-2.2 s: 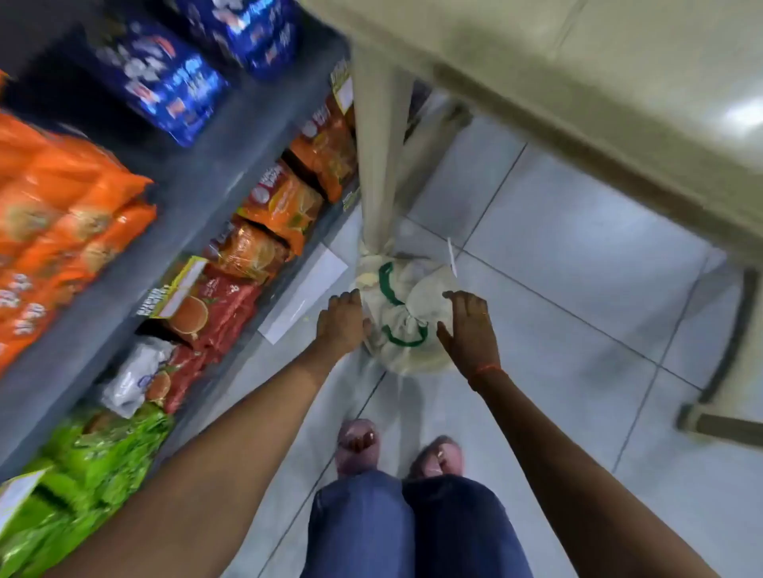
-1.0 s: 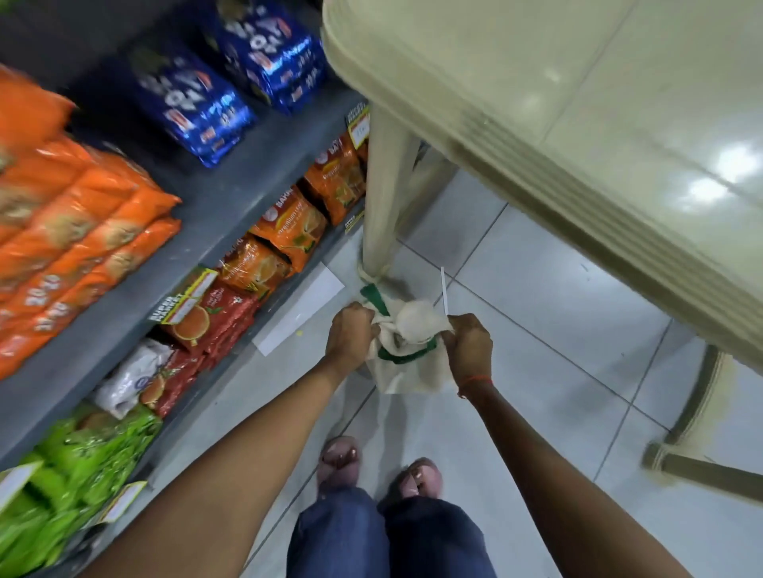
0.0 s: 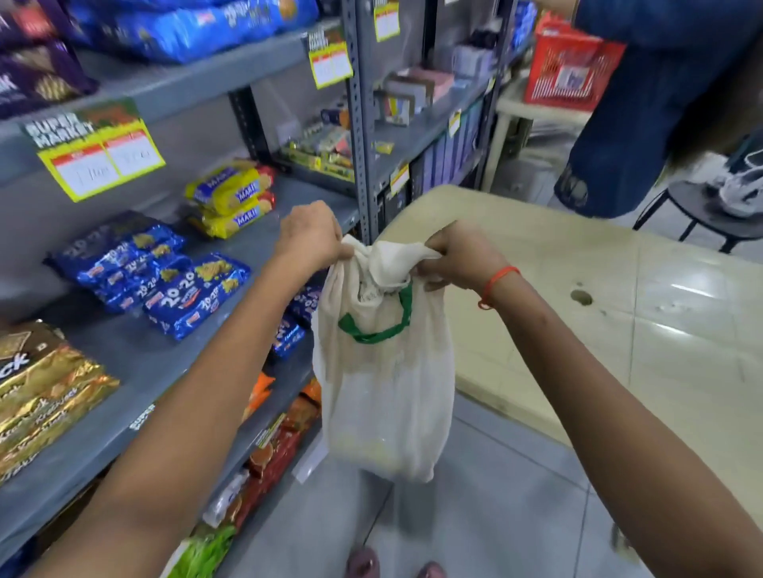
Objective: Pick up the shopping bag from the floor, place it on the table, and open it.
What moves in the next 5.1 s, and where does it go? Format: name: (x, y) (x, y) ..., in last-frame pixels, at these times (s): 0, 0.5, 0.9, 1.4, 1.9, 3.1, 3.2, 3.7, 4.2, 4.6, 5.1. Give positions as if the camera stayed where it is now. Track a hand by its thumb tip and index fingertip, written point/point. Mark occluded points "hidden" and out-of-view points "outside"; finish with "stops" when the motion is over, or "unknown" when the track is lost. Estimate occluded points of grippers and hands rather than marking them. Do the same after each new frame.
white cloth bag with green drawstrings: (385, 364) (432, 245) (433, 223) (432, 271) (440, 278) (439, 275) (436, 274) (442, 274) (436, 275) (438, 274) (432, 278)
left hand: (349, 251)/(336, 260) (400, 131)/(388, 141) (414, 161)/(406, 169) (418, 238)/(412, 241) (455, 239)/(449, 234) (404, 235)/(400, 229) (429, 234)/(414, 225) (394, 223)/(391, 224) (440, 248)/(428, 251) (444, 261)/(442, 256) (431, 249)/(439, 249)
right hand: (420, 270)/(429, 276) (470, 143)/(468, 151) (474, 161)/(475, 162) (476, 243)/(482, 242) (467, 258)/(461, 245) (506, 247)/(511, 235) (479, 254)/(487, 231) (532, 236)/(541, 234) (460, 257)/(462, 259) (450, 275)/(455, 278) (458, 275)/(459, 282)

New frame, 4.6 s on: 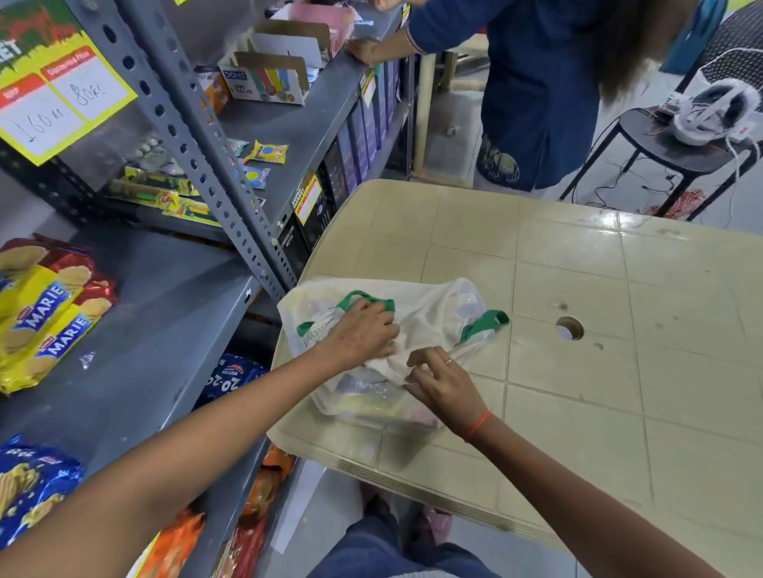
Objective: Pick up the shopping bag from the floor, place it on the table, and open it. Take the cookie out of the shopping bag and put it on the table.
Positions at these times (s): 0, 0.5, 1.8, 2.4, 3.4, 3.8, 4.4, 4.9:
white cloth bag with green drawstrings: (390, 355) (382, 360) (383, 369) (378, 362) (383, 358) stops
yellow Marie biscuit pack: hidden hidden (353, 320) (353, 320) (371, 320) (500, 306) (538, 325) (533, 323)
left hand: (394, 341)/(390, 327) (373, 322)/(384, 319) (334, 346)/(365, 287) (309, 336)/(334, 272) (324, 304)/(334, 276) (473, 298)/(458, 307) (544, 347)/(531, 331) (393, 320)/(384, 312)
right hand: (407, 375)/(416, 378) (419, 366)/(421, 368) (424, 355)/(447, 318) (413, 346)/(428, 303) (396, 350)/(405, 311) (520, 319)/(513, 314) (545, 351)/(546, 345) (417, 327)/(415, 337)

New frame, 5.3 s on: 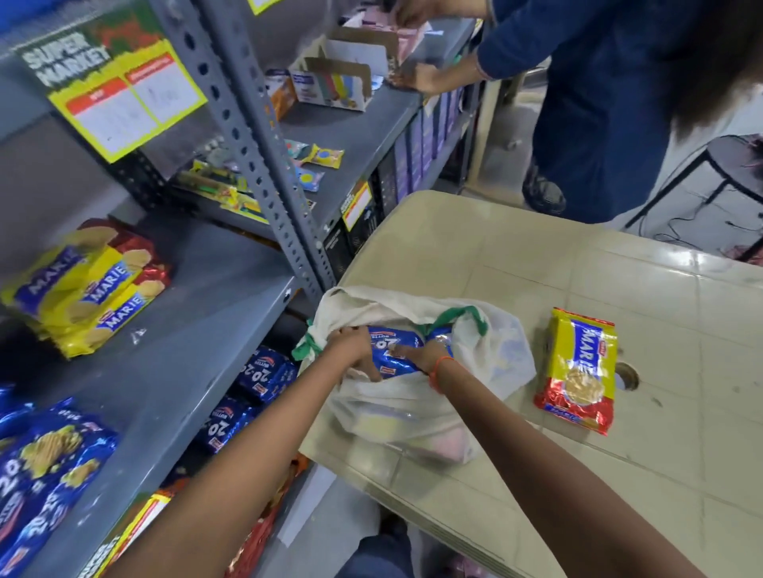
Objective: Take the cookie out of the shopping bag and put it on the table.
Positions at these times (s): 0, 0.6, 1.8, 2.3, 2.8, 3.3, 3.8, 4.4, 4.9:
blue 20-20 cookie pack: (391, 352) (451, 339) (555, 513) stops
blue 20-20 cookie pack: (441, 338) (441, 338) (441, 338) (449, 349) (462, 337) (482, 344) (593, 380) (686, 407) (684, 410)
left hand: (382, 380)/(363, 335) (421, 308)/(396, 321) (528, 398)/(526, 408) (455, 346)/(439, 347) (485, 322)/(446, 313) (473, 311)/(468, 318) (603, 365)/(564, 338) (673, 415)/(663, 388) (545, 351)/(554, 350)
right hand: (387, 348)/(409, 351) (478, 339)/(474, 335) (532, 404)/(546, 404) (460, 365)/(475, 345) (446, 341)/(470, 342) (488, 333)/(483, 335) (632, 383)/(620, 378) (712, 421)/(709, 407) (571, 354)/(559, 345)

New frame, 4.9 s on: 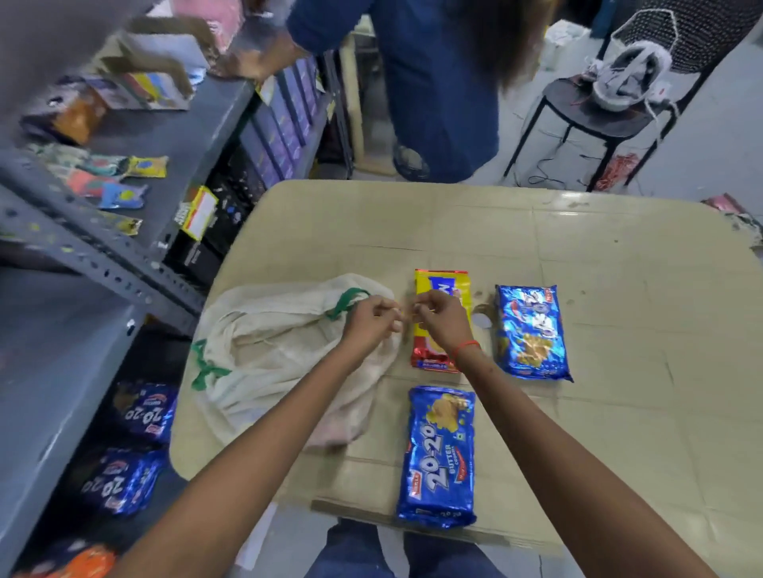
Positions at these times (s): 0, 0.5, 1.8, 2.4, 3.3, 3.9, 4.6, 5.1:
white cloth bag with green drawstrings: (290, 360) (292, 368) (289, 380) (283, 374) stops
yellow Marie biscuit pack: hidden hidden (248, 396) (248, 311) (547, 455) (548, 461) (445, 302) (446, 303)
left hand: (394, 315)/(401, 312) (281, 402)/(276, 387) (266, 439)/(211, 376) (243, 323)/(230, 302) (536, 438)/(517, 421) (531, 466)/(540, 451) (429, 309)/(434, 302) (431, 424)/(422, 418)
right hand: (420, 311)/(408, 305) (291, 360)/(294, 360) (251, 364)/(248, 369) (292, 273)/(288, 286) (574, 460)/(563, 439) (557, 445)/(565, 444) (462, 314)/(463, 301) (453, 422)/(462, 421)

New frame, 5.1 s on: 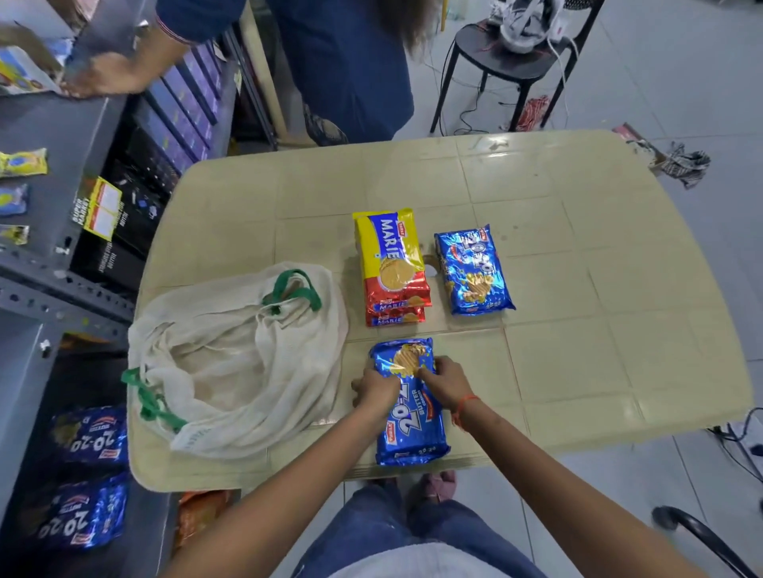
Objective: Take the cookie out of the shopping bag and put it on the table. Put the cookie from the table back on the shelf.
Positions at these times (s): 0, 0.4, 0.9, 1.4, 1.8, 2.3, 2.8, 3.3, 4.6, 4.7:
blue 20-20 cookie pack: (408, 400) (483, 352) (484, 266) (479, 263) (476, 276) (502, 284) (176, 423) outside outside outside
blue 20-20 cookie pack: (473, 271) (473, 271) (477, 289) (480, 307) (483, 322) (527, 307) (249, 425) outside outside outside
left hand: (397, 375)/(389, 373) (469, 337)/(476, 324) (482, 257)/(485, 247) (481, 286)/(474, 301) (473, 279)/(465, 297) (473, 289)/(443, 307) (48, 512)/(126, 504) outside outside outside
right hand: (418, 368)/(426, 367) (484, 301)/(496, 317) (496, 253)/(492, 249) (475, 227)/(485, 199) (472, 236)/(492, 252) (510, 244)/(530, 259) (129, 383)/(214, 379) outside outside outside

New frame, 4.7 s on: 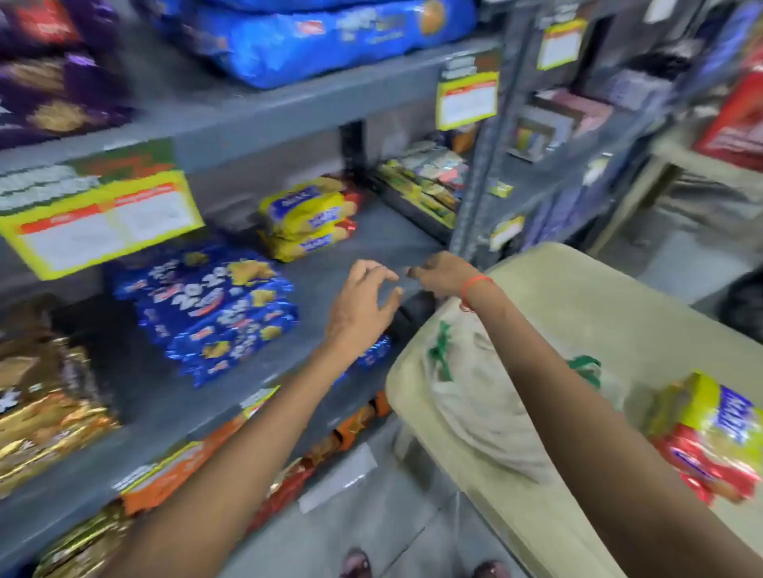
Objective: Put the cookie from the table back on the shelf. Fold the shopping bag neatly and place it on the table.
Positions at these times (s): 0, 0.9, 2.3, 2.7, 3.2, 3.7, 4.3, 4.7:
yellow Marie biscuit pack: (691, 479) (691, 479) (531, 342) (398, 286) (375, 278) stops
yellow Marie biscuit pack: (709, 435) (703, 429) (532, 303) (385, 250) (357, 241) stops
left hand: (397, 290)/(393, 282) (743, 400)/(692, 351) (506, 286)/(503, 310) (363, 239)/(372, 257) (333, 231)/(337, 264) (474, 288)/(460, 276) (503, 339)/(508, 311) (486, 366)/(487, 345)
right hand: (405, 271)/(423, 289) (756, 448)/(748, 471) (569, 277)/(561, 306) (415, 220)/(418, 245) (386, 210)/(395, 235) (482, 296)/(490, 316) (521, 413)/(527, 391) (534, 423)/(558, 447)

